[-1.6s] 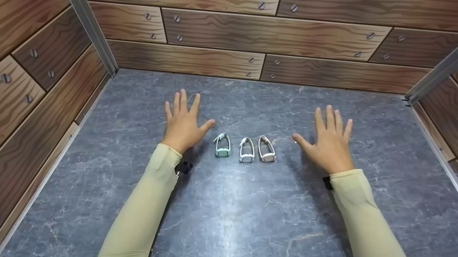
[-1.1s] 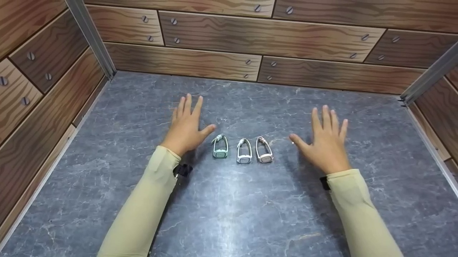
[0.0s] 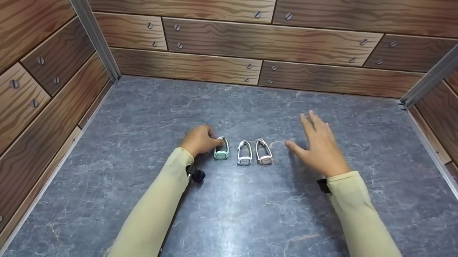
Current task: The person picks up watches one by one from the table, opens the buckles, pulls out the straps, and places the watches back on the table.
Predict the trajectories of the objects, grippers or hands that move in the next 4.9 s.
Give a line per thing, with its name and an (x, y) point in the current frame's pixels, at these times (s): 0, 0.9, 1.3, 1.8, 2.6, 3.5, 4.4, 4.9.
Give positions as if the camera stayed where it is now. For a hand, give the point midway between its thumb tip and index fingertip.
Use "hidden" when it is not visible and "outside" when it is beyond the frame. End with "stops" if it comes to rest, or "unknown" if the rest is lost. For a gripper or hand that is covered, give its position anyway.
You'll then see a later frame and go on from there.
mint green watch: (221, 149) (218, 149) (230, 138) (254, 139) (259, 144) (257, 151) stops
left hand: (225, 146) (224, 146) (240, 136) (268, 140) (276, 142) (265, 147) (267, 149) (272, 145)
right hand: (298, 132) (299, 135) (299, 133) (298, 133) (274, 145) (268, 145) (271, 148) (269, 145)

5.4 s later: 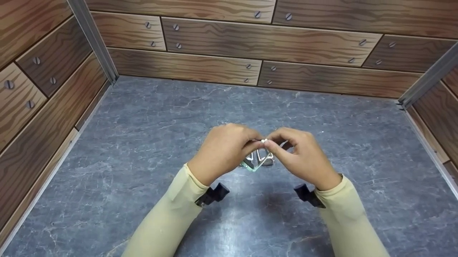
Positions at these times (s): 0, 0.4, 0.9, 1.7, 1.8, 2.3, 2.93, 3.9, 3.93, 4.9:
mint green watch: (257, 156) (258, 155) (258, 155) (260, 149) (259, 150) (261, 151) (263, 148) (262, 152) stops

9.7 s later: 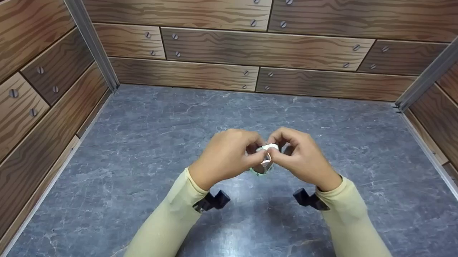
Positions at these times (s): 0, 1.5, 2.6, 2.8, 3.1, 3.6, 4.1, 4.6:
mint green watch: (266, 159) (260, 168) (266, 164) (266, 158) stops

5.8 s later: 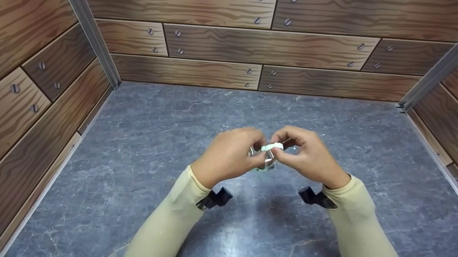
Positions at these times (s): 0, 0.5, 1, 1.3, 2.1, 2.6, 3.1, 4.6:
left hand: (270, 157) (272, 155) (272, 157) (273, 160) (274, 153) (276, 151) (270, 160) (276, 147)

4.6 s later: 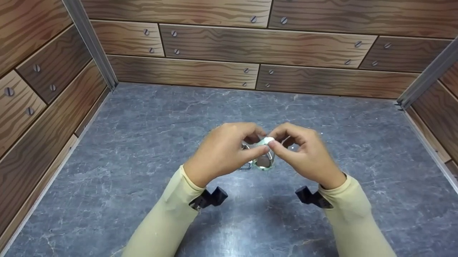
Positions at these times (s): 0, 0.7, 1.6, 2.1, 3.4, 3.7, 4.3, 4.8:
mint green watch: (265, 153) (259, 155) (254, 152) (256, 157) (258, 156) (256, 159) (256, 159) (259, 153)
left hand: (273, 147) (273, 148) (265, 152) (270, 154) (272, 152) (270, 156) (269, 153) (268, 151)

